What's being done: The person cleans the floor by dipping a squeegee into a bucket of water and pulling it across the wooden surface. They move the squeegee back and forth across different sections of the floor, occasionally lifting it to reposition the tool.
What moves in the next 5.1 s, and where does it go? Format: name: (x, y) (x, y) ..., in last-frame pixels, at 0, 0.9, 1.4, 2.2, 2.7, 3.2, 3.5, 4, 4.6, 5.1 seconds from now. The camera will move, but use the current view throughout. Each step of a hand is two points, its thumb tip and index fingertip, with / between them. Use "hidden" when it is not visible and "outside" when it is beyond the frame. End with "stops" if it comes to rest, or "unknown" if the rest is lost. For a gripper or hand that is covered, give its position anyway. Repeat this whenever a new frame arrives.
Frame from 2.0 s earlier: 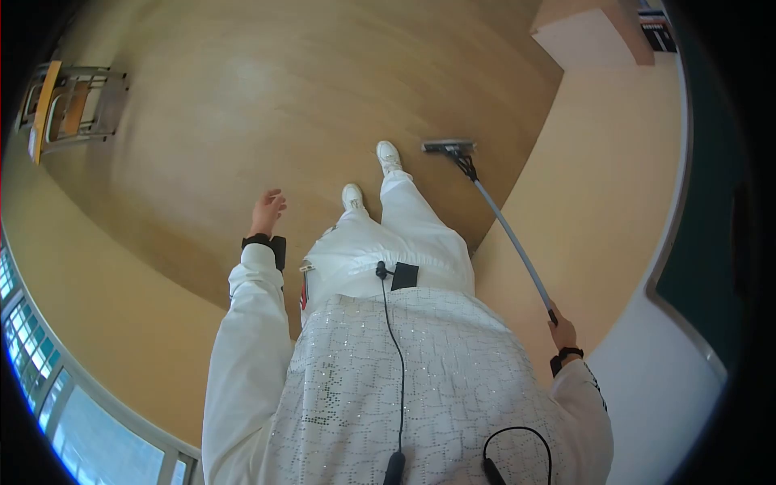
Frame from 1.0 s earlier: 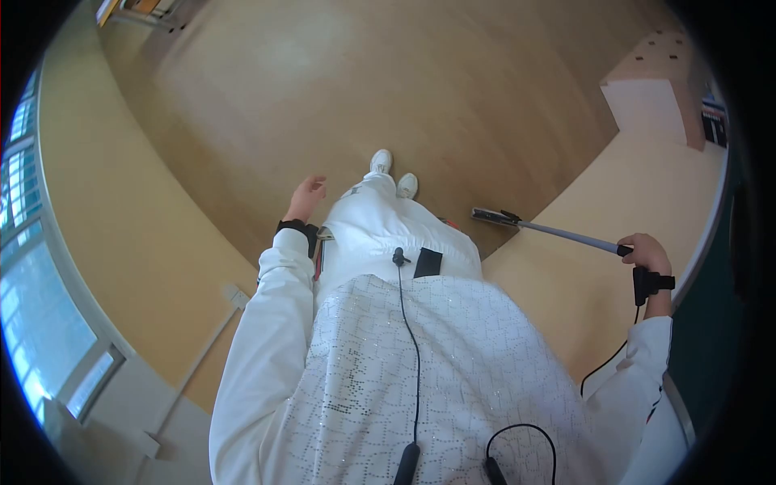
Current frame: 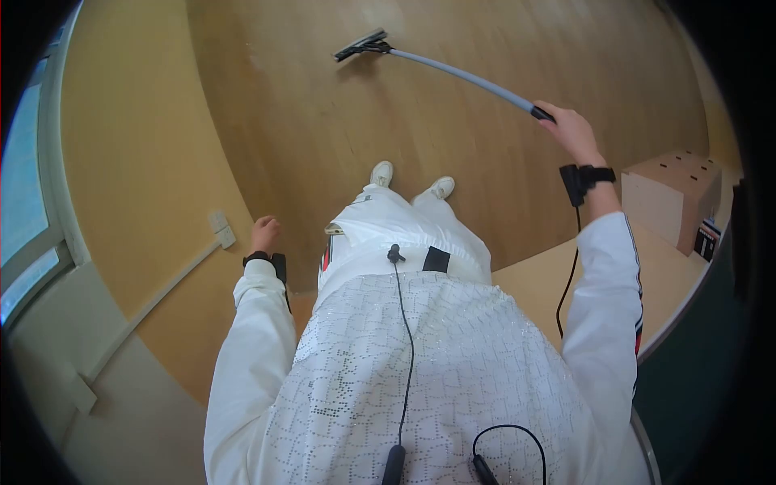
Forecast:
gray long-handled floor squeegee: (451, 70) (532, 249) (557, 304) (594, 282) (622, 263) (618, 306) (625, 342) (630, 325) (604, 308) (662, 300)
left hand: (276, 218)/(276, 214) (351, 185)/(349, 180) (370, 178)/(367, 172) (628, 249)/(647, 241) (633, 287)/(634, 288) (648, 316)/(647, 323) (650, 356)/(650, 361) (658, 324)/(657, 329) (633, 305)/(633, 310) (689, 290)/(690, 293)
right hand: (543, 120)/(540, 106) (571, 347)/(575, 325) (593, 368)/(596, 355) (636, 241)/(637, 246) (603, 276)/(601, 267) (604, 287)/(602, 284) (610, 324)/(612, 321) (613, 317)/(613, 315) (583, 303)/(579, 304) (648, 293)/(646, 290)

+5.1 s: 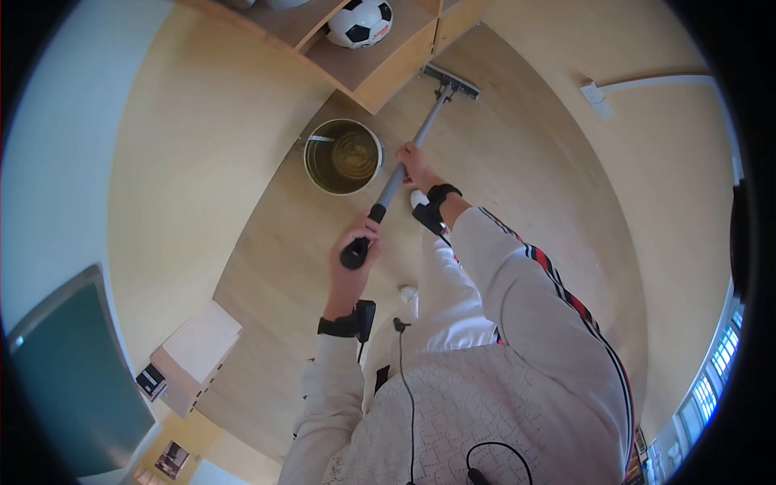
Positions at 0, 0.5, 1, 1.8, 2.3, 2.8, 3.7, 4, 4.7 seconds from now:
gray long-handled floor squeegee: (410, 154) (396, 346) (389, 405) (380, 257) (382, 328) (373, 400) (382, 310) (296, 295) (194, 307)
left hand: (380, 240)/(374, 239) (380, 430)/(374, 432) (371, 462)/(363, 463) (362, 347)/(350, 350) (374, 410)/(366, 414) (348, 456)/(342, 457) (322, 338)/(318, 337) (221, 311)/(222, 312) (131, 330)/(134, 329)
right hand: (398, 151)/(399, 154) (390, 314)/(393, 312) (386, 362)/(388, 365) (380, 218)/(380, 221) (383, 288)/(386, 290) (373, 357)/(377, 359) (395, 276)/(396, 277) (317, 262)/(314, 270) (201, 273)/(200, 279)

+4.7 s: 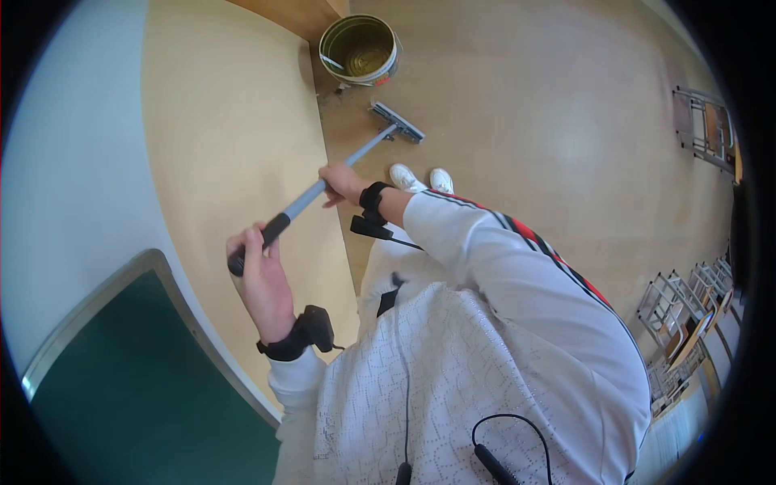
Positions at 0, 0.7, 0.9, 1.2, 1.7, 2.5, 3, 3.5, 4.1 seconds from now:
gray long-handled floor squeegee: (335, 173) (493, 205) (460, 201) (346, 177) (281, 176) (274, 157) (231, 131) (215, 140) (224, 113)
left hand: (246, 236)/(253, 238) (456, 215)/(455, 215) (426, 203)/(424, 204) (261, 174)/(261, 182) (242, 192)/(237, 203) (186, 161)/(187, 162) (151, 129)/(154, 131) (155, 137)/(158, 139) (171, 54)/(166, 69)
right hand: (321, 175)/(324, 184) (488, 188)/(487, 188) (463, 185)/(463, 185) (356, 158)/(351, 162) (280, 149)/(276, 155) (288, 133)/(282, 137) (246, 112)/(239, 117) (287, 145)/(287, 144) (377, 292)/(373, 294)

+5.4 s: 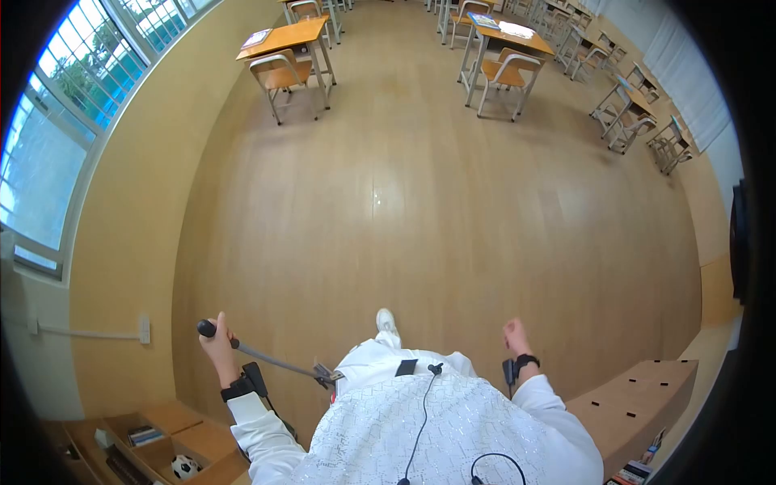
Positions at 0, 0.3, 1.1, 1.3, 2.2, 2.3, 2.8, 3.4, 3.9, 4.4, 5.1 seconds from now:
gray long-handled floor squeegee: (276, 361) (270, 232) (360, 40) (379, 33) outside (402, 16) (394, 49) (395, 60) (392, 43) (395, 66) (396, 36)
left hand: (219, 312)/(219, 327) (234, 209)/(230, 226) (336, 15)/(333, 20) (360, 6)/(357, 11) outside (397, 2)/(398, 5) (391, 34)/(389, 38) (399, 51)/(397, 56) (397, 41)/(395, 46) (404, 58)/(402, 63) (401, 35)/(398, 40)
right hand: (504, 325)/(506, 326) (487, 257)/(488, 258) (491, 125)/(491, 129) (477, 100)/(476, 103) (404, 23)/(402, 28) (397, 26)/(394, 30) (387, 61)/(387, 65) (392, 67)/(394, 71) (391, 53)/(392, 55) (393, 77)/(394, 80) (396, 46)/(396, 50)

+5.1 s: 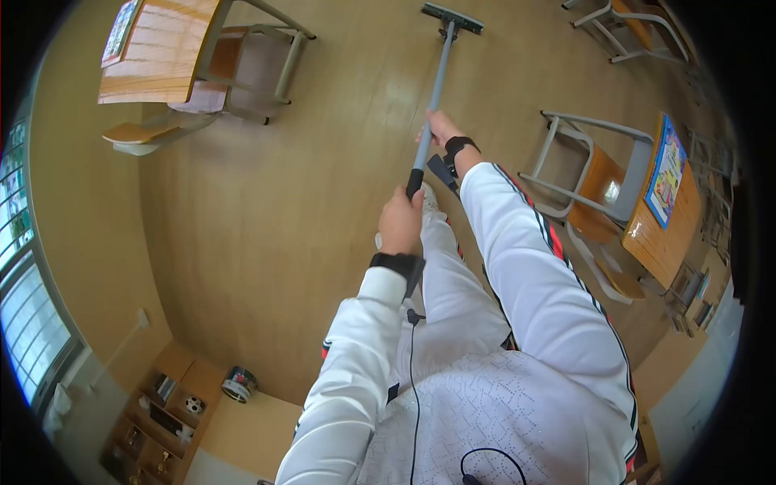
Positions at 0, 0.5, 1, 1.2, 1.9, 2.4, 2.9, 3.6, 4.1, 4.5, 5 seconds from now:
gray long-handled floor squeegee: (434, 105) (378, 232) (351, 308) (344, 339) (304, 413) (277, 418) (257, 434) (252, 450) (247, 466) (263, 480) (269, 479)
left hand: (418, 195)/(406, 198) (348, 353)/(343, 353) (333, 411)/(331, 407) (330, 419)/(329, 412) (295, 451)/(296, 448) (269, 448)/(270, 446) (254, 454)/(255, 453) (248, 467)/(249, 466) (245, 481)/(244, 481) outside outside
right hand: (427, 110)/(422, 121) (363, 259)/(362, 265) (344, 316)/(347, 310) (346, 317)/(348, 314) (309, 381)/(310, 383) (283, 391)/(284, 393) (260, 413)/(262, 415) (255, 437)/(257, 439) (251, 456)/(252, 458) (267, 473)/(269, 475) (275, 470)/(277, 471)

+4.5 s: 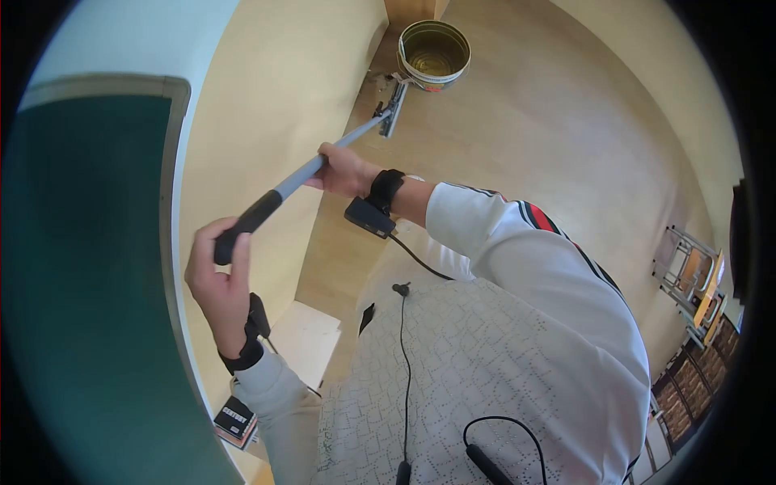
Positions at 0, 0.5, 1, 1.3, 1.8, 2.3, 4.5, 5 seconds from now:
gray long-handled floor squeegee: (323, 160) (307, 171) (376, 20) outside (367, 87) (375, 60) (401, 432) (404, 427)
left hand: (240, 233)/(231, 223) (267, 135)/(272, 154) outside outside (370, 34)/(367, 46) outside (406, 462)/(407, 467) (410, 458)/(412, 461)
right hand: (318, 149)/(305, 159) (312, 172)/(311, 181) (366, 37)/(362, 45) (373, 10)/(372, 17) (354, 111)/(356, 117) (375, 86)/(373, 82) (396, 404)/(397, 403) (401, 405)/(406, 406)

